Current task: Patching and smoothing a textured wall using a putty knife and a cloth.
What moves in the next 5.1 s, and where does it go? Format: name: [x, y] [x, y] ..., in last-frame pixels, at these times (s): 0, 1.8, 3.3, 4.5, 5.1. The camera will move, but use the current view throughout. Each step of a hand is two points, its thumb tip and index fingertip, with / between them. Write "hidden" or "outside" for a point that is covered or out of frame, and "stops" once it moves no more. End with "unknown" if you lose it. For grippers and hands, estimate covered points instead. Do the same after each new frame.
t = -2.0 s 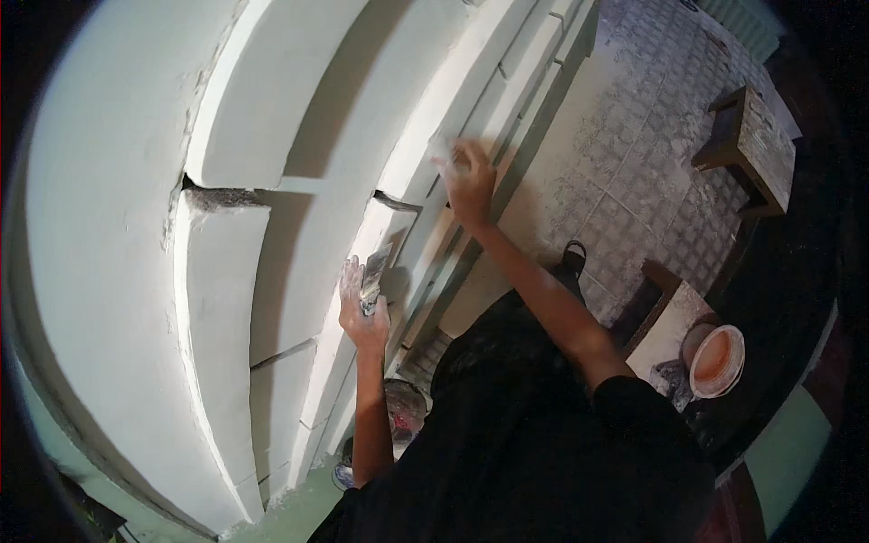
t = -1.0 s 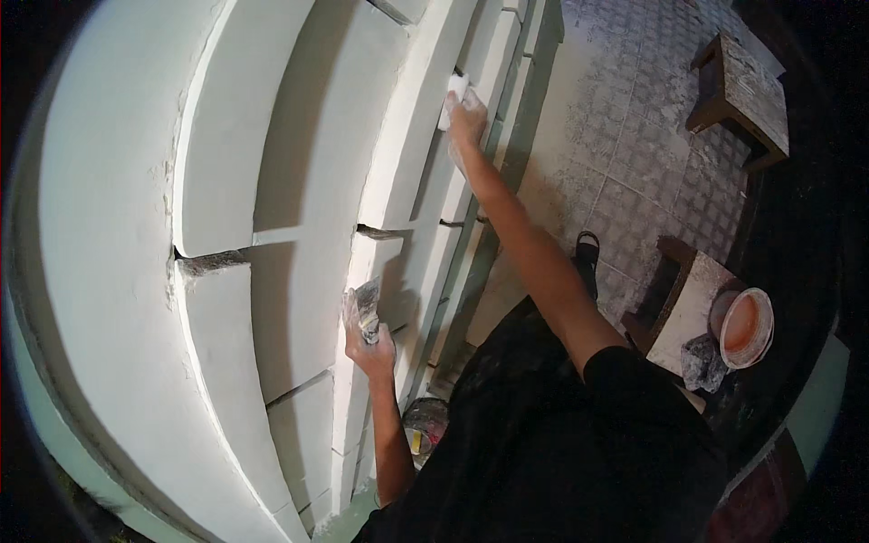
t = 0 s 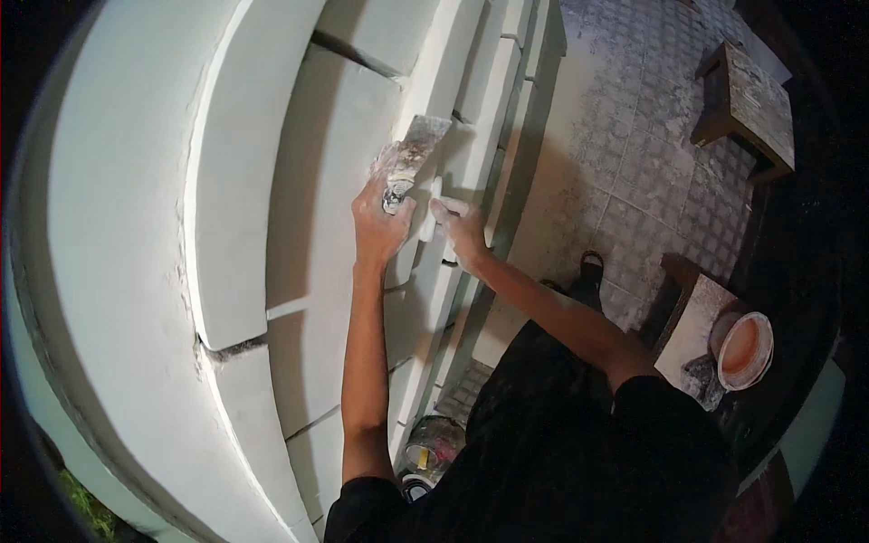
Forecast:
metal putty knife: [409, 160] [427, 144] [385, 178] [388, 164] [395, 153]
folded white sanding cloth: [434, 210] [442, 224] [486, 216] [470, 155] [449, 211]
left hand: [406, 202]/[396, 156] [435, 167]/[422, 143] [400, 200]/[391, 187] [404, 192]/[394, 178] [401, 192]/[393, 179]
right hand: [435, 195]/[432, 195] [438, 237]/[441, 240] [489, 198]/[486, 201] [464, 166]/[468, 153] [442, 217]/[453, 203]

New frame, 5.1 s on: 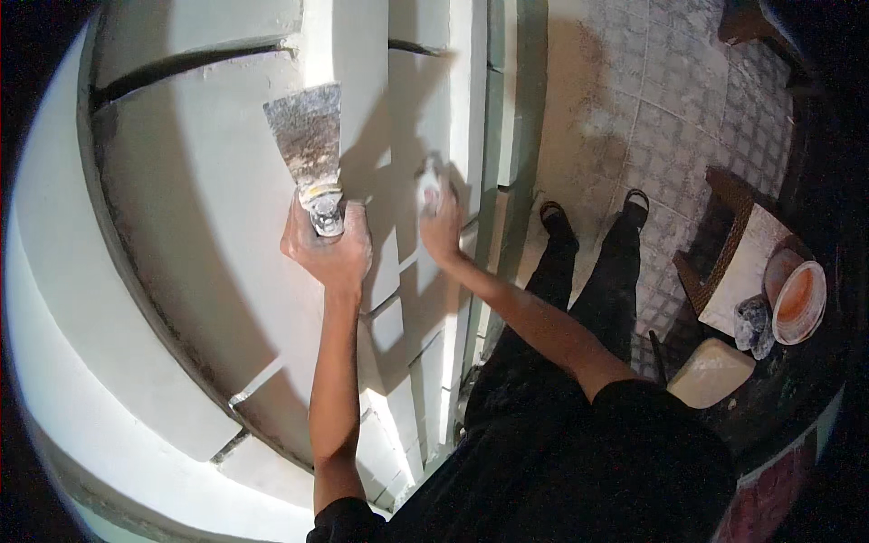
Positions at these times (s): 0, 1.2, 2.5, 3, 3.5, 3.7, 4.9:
metal putty knife: [312, 160] [292, 161] [243, 177] [223, 184] [270, 184] [407, 292] [468, 243]
folded white sanding cloth: [430, 179] [407, 159] [386, 153] [402, 130] [397, 236] [408, 131] [487, 150]
left hand: [339, 208]/[323, 196] [339, 199]/[323, 182] [319, 205]/[299, 189] [308, 203]/[289, 185] [348, 226]/[322, 220] [450, 292]/[432, 270] [469, 255]/[460, 226]
right hand: [423, 189]/[433, 168] [411, 168]/[413, 152] [405, 160]/[398, 134] [398, 177]/[396, 145] [409, 241]/[399, 221] [419, 151]/[409, 131] [483, 170]/[475, 170]

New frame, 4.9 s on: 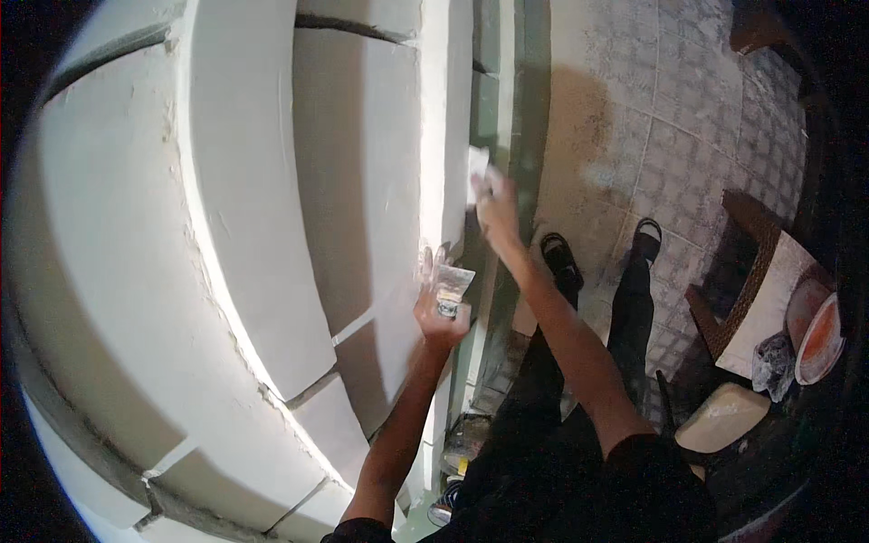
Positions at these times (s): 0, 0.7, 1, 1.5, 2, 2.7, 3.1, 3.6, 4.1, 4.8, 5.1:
metal putty knife: [449, 291] [451, 269] [474, 268] [436, 460] outside outside stops
folded white sanding cloth: [477, 174] [500, 215] [727, 240] [742, 237] [97, 504] [208, 534] [205, 531] hidden hidden [177, 493] [237, 510]
left hand: [450, 305]/[440, 269] [450, 292]/[426, 258] [490, 317]/[473, 302] [442, 466]/[434, 463] outside outside outside stops
right hand: [471, 200]/[462, 199] [497, 220]/[503, 213] [708, 252]/[716, 241] [742, 255]/[748, 258] [142, 530]/[111, 504] [223, 538]/[211, 540] [205, 530]/[197, 538] unknown

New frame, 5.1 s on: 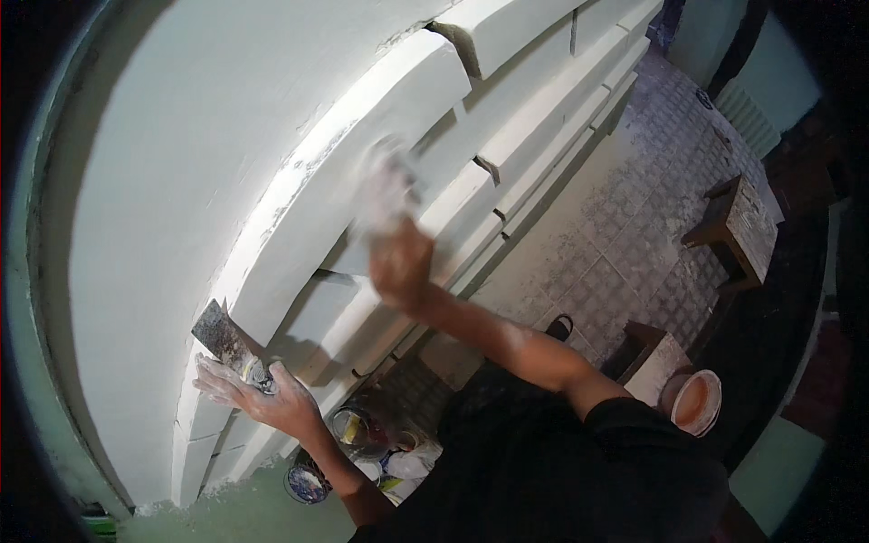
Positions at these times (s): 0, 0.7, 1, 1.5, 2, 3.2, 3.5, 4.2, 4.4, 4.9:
metal putty knife: [234, 348] [238, 354] [239, 351] [240, 346] [243, 351] [258, 345] [247, 360] [397, 176] [381, 161] [405, 132]
folded white sanding cloth: [386, 183] [335, 218] [330, 214] [437, 133] [414, 255] [413, 97] [433, 184] [443, 239] [418, 222] [447, 184]
right hand: [378, 241]/[366, 197] [343, 251]/[331, 224] [359, 214]/[340, 194] [407, 168]/[416, 149] [436, 272]/[403, 255] [430, 154]/[395, 92] [463, 219]/[435, 173] [457, 173]/[467, 122] [419, 153]/[446, 89] [436, 124]/[453, 61]

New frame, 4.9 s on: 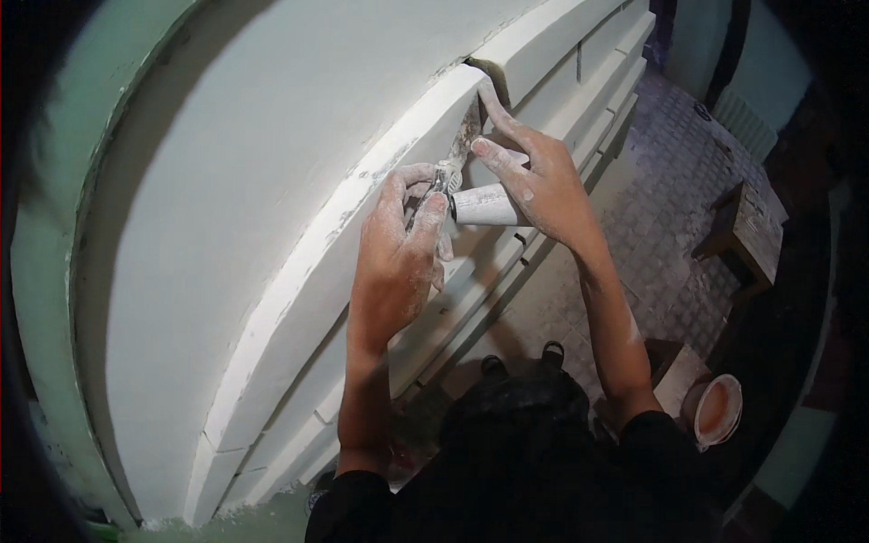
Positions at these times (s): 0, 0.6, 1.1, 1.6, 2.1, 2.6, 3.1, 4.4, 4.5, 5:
metal putty knife: [455, 156] [450, 148] [457, 142] [457, 155] [462, 136] [460, 153] [471, 138] [480, 164] [480, 161] [481, 174]
folded white sanding cloth: [486, 204] [476, 197] [480, 196] [480, 207] [483, 187] [483, 204] [493, 182] [503, 205] [502, 202] [505, 214]
left hand: [436, 195]/[440, 186] [430, 192]/[425, 179] [434, 190]/[424, 179] [446, 208]/[435, 198] [452, 178]/[440, 171] [451, 214]/[420, 183] [466, 177]/[454, 168] [489, 231]/[470, 191] [490, 232]/[470, 195] [485, 222]/[463, 198]
right hand: [477, 151]/[488, 96] [471, 143]/[479, 99] [474, 135]/[483, 99] [474, 148]/[480, 103] [478, 129]/[485, 94] [470, 148]/[476, 107] [485, 125]/[488, 94] [491, 147]/[493, 117] [494, 142]/[496, 111] [500, 160]/[501, 127]

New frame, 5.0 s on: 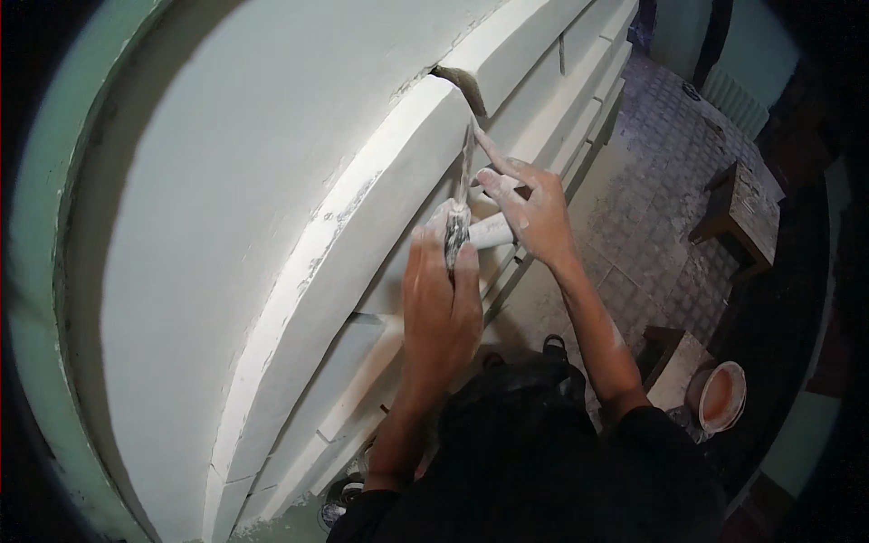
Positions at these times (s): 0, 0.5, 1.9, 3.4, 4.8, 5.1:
metal putty knife: [462, 193] [459, 174] [448, 179] [537, 192] [508, 112] [499, 102]
left hand: [468, 246]/[445, 218] [458, 228]/[448, 211] [443, 235]/[448, 226] [536, 235]/[542, 229] [509, 171]/[474, 112] [483, 190]/[453, 110]
right hand: [483, 172]/[482, 135] [479, 166]/[476, 127] [471, 165]/[465, 128] [555, 248]/[544, 232] [547, 144]/[502, 98] [554, 137]/[513, 102]

